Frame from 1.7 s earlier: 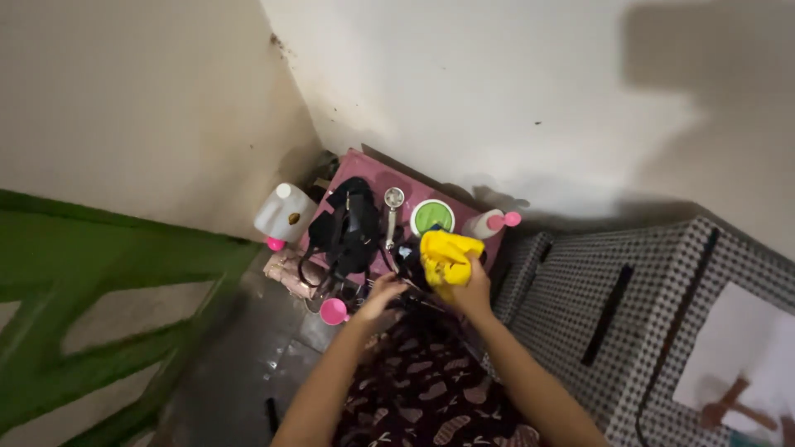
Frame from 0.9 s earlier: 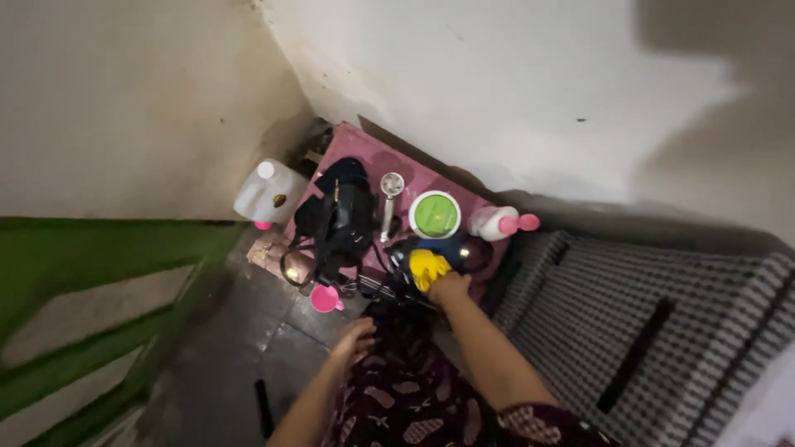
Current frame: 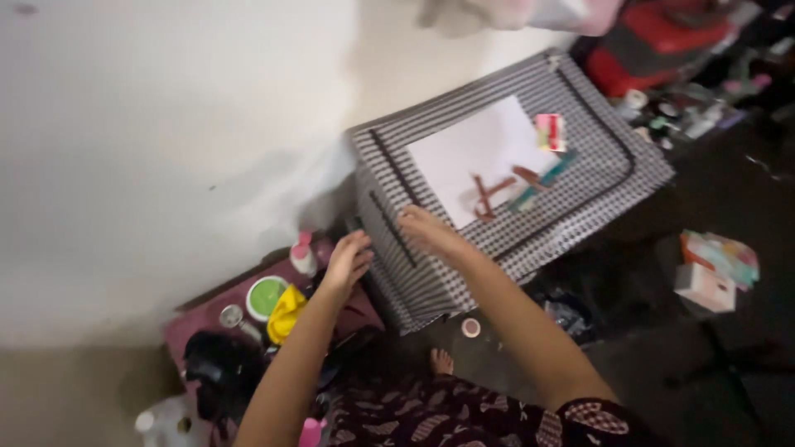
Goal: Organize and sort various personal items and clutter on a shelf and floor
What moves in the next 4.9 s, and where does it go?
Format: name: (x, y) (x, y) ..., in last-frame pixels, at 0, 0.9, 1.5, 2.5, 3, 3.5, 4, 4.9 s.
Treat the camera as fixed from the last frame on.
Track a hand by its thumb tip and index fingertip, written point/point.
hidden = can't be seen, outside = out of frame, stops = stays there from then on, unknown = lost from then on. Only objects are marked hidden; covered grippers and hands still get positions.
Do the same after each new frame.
yellow plastic bag: (286, 314) (286, 314) (286, 314) (286, 314) (286, 314) (286, 314) (296, 317) (311, 319)
brown paper strips: (493, 192) (496, 167) (503, 155) (490, 191) (374, 206) (300, 301) (294, 316) (307, 323)
left hand: (360, 242)/(363, 235) (470, 195)/(472, 194) (481, 131)/(500, 141) (490, 174)/(496, 181) (376, 198)/(382, 208) (307, 287)/(299, 284) (312, 322)/(299, 330) (401, 208)/(379, 198)
right hand: (403, 224)/(401, 213) (496, 175)/(500, 171) (491, 108)/(487, 108) (488, 183)/(483, 174) (518, 155)/(511, 154) (530, 160)/(523, 166) (582, 177)/(572, 181) (530, 169)/(525, 171)

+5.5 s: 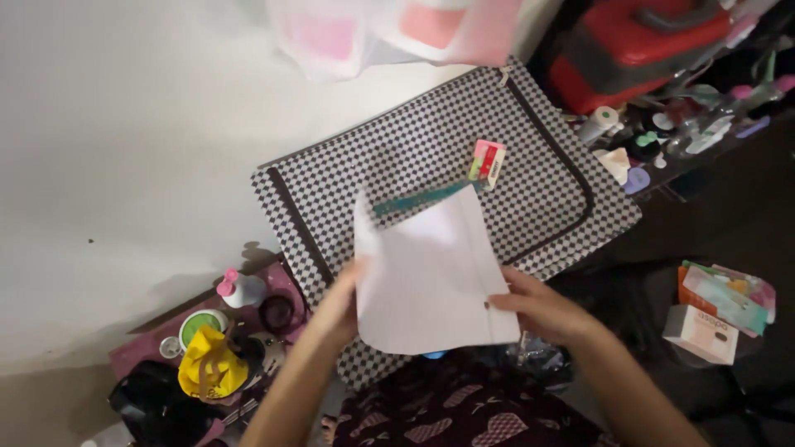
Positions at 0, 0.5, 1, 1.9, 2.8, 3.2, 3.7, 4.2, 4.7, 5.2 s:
white sheet of paper: (431, 276) (485, 294) (553, 430) (619, 402) (539, 374) stops
teal ruler: (429, 196) (429, 196) (429, 196) (429, 196) (429, 196) (429, 196) (429, 196) (406, 238) (320, 231) (438, 108)
red and clear sticky note pack: (487, 164) (487, 164) (487, 164) (487, 164) (487, 164) (487, 164) (487, 164) (482, 174) (528, 197) (646, 277)
pink sticky note pad: (483, 149) (483, 149) (483, 149) (483, 149) (483, 149) (483, 149) (483, 149) (476, 154) (492, 128) (472, 149)
left hand: (369, 253)/(384, 250) (481, 369)/(470, 303) (522, 424)/(525, 403) (542, 404)/(539, 372) (535, 436)/(534, 421) (618, 383)/(616, 357) (411, 209)/(409, 181) (392, 256)/(373, 235) (382, 277)/(370, 283) (460, 150)/(447, 152)
right hand: (494, 298)/(479, 273) (470, 318)/(462, 302) (572, 439)/(573, 430) (641, 427)/(646, 425) (598, 418)/outside (659, 317)/(683, 323) (528, 195)/(579, 185) (486, 160)/(502, 159) (554, 174)/(543, 177) (723, 267)/(683, 268)

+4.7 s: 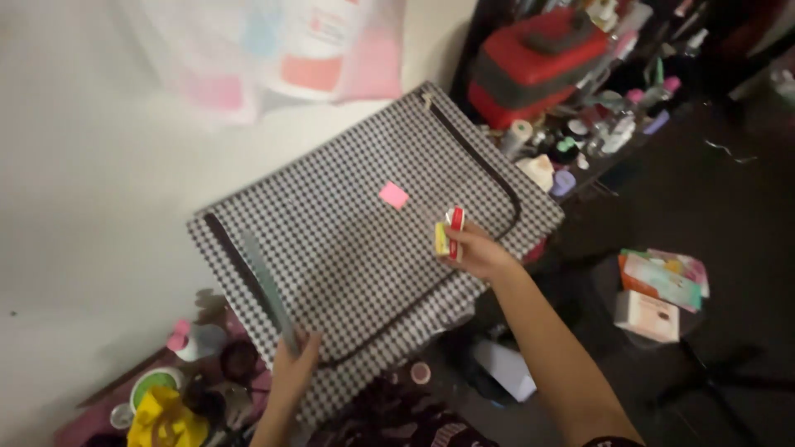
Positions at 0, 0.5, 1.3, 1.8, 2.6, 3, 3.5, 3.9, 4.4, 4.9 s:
teal ruler: (270, 292) (368, 166) (510, 236) outside outside outside outside outside outside outside
red and clear sticky note pack: (450, 236) (549, 299) (559, 382) outside outside outside outside outside outside outside
pink sticky note pad: (394, 195) (387, 209) (517, 333) outside outside outside outside outside outside outside
left hand: (318, 333)/(309, 340) (378, 209)/(369, 211) (508, 326)/(494, 321) outside outside outside outside outside outside outside
right hand: (448, 227)/(442, 229) (570, 291)/(544, 295) (596, 399)/(567, 357) outside outside outside outside outside outside outside

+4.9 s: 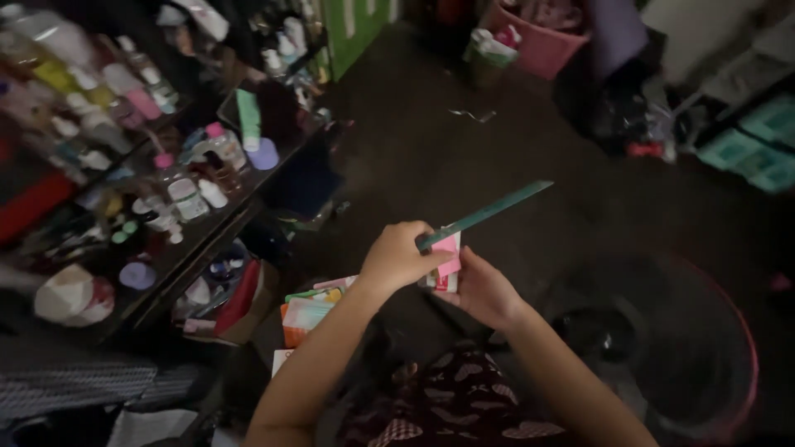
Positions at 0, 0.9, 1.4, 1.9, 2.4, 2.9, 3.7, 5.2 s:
teal ruler: (484, 212) (318, 25) outside (180, 7) (69, 68) (119, 115) (230, 225) (258, 254)
red and clear sticky note pack: (443, 271) (360, 93) (324, 59) (265, 31) (194, 63) (181, 125) hidden hidden
pink sticky note pad: (447, 255) (362, 87) (325, 58) (266, 22) (190, 56) (171, 119) hidden hidden
left hand: (448, 258)/(434, 242) (358, 101)/(350, 99) (333, 64)/(314, 63) (231, 59)/(227, 63) (158, 114)/(159, 119) (195, 141)/(198, 147) (270, 234)/(274, 253) (320, 197)/(323, 212)
right hand: (465, 249)/(437, 253) (365, 92)/(354, 90) (320, 60)/(314, 65) (263, 28)/(262, 34) (191, 53)/(189, 62) (170, 120)/(176, 125) (147, 54)/(151, 67) (309, 74)/(318, 94)

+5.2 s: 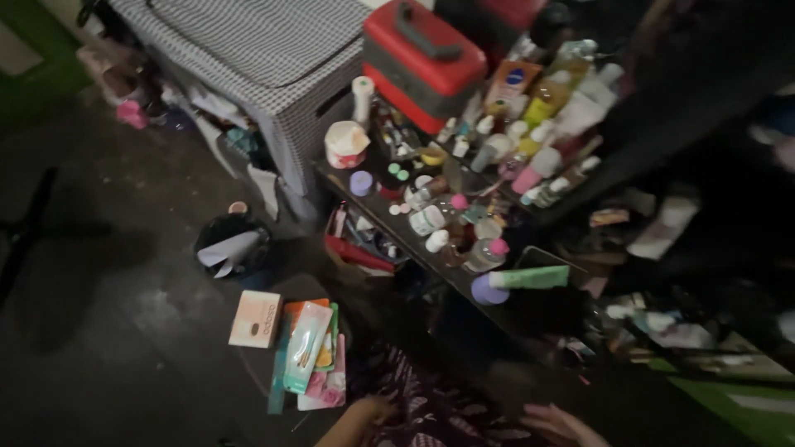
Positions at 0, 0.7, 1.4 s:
left hand: (401, 391)/(391, 387) (435, 294)/(421, 280) (456, 185)/(445, 145)
right hand: (555, 401)/(532, 405) (555, 400)/(551, 384) (590, 394)/(587, 398)

